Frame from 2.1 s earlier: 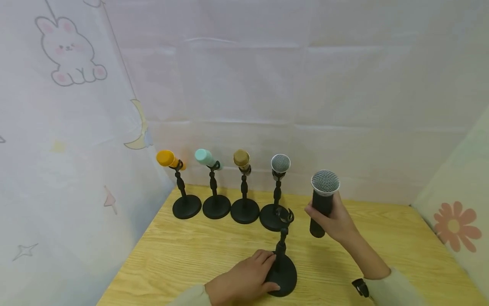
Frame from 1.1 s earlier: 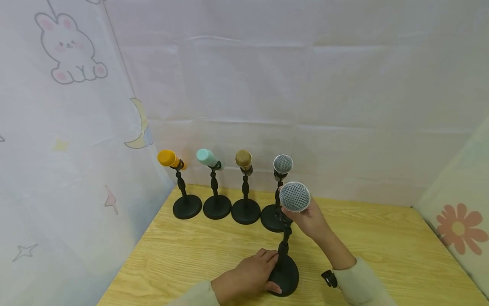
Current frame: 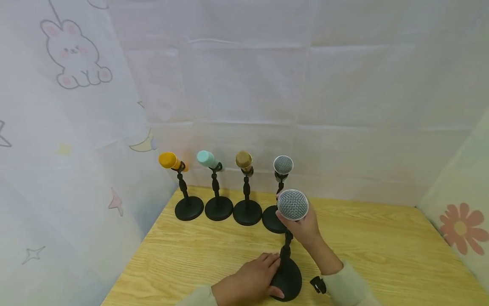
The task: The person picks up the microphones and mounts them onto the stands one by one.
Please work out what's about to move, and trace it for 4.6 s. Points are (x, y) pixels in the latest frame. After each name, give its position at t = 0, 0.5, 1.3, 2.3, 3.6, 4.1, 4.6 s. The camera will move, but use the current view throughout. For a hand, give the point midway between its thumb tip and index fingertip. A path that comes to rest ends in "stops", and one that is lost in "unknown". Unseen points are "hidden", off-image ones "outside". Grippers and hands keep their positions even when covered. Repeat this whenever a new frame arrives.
right hand: (284, 204) (283, 203) (290, 202) (293, 200) (295, 198) (294, 203) (286, 206)

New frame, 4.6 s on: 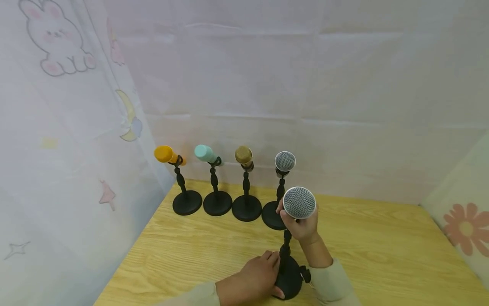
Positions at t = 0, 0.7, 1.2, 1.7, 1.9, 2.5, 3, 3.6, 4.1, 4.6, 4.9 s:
black microphone with large silver mesh head: (298, 206) (297, 210) (294, 211) (297, 213) (297, 213) (295, 216) (296, 216) (296, 213) (297, 218) stops
right hand: (287, 206) (289, 206) (285, 210) (286, 213) (288, 212) (284, 215) (286, 213) (291, 212) (314, 223) (294, 267) (291, 276)

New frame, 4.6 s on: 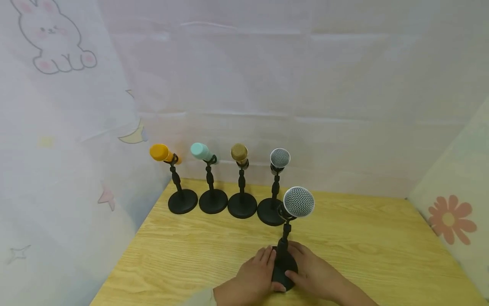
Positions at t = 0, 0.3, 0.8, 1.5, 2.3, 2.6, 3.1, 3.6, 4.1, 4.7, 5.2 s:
left hand: (286, 272) (282, 269) (295, 248) (294, 247) (294, 247) (295, 246) (292, 246) (294, 249) (292, 254) (279, 270) (281, 273)
right hand: (290, 260) (288, 269) (286, 276) stops

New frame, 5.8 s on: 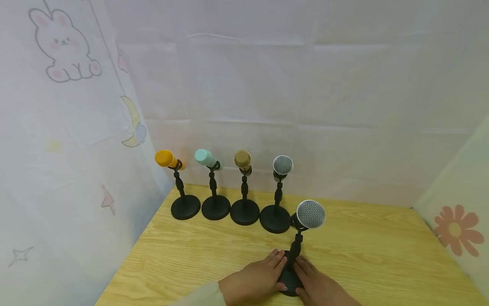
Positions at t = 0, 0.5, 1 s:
black microphone with large silver mesh head: (306, 217) (320, 206) hidden
black round-base microphone stand: (294, 252) (306, 241) hidden
left hand: (294, 276) (305, 266) unknown
right hand: (299, 280) (310, 268) unknown

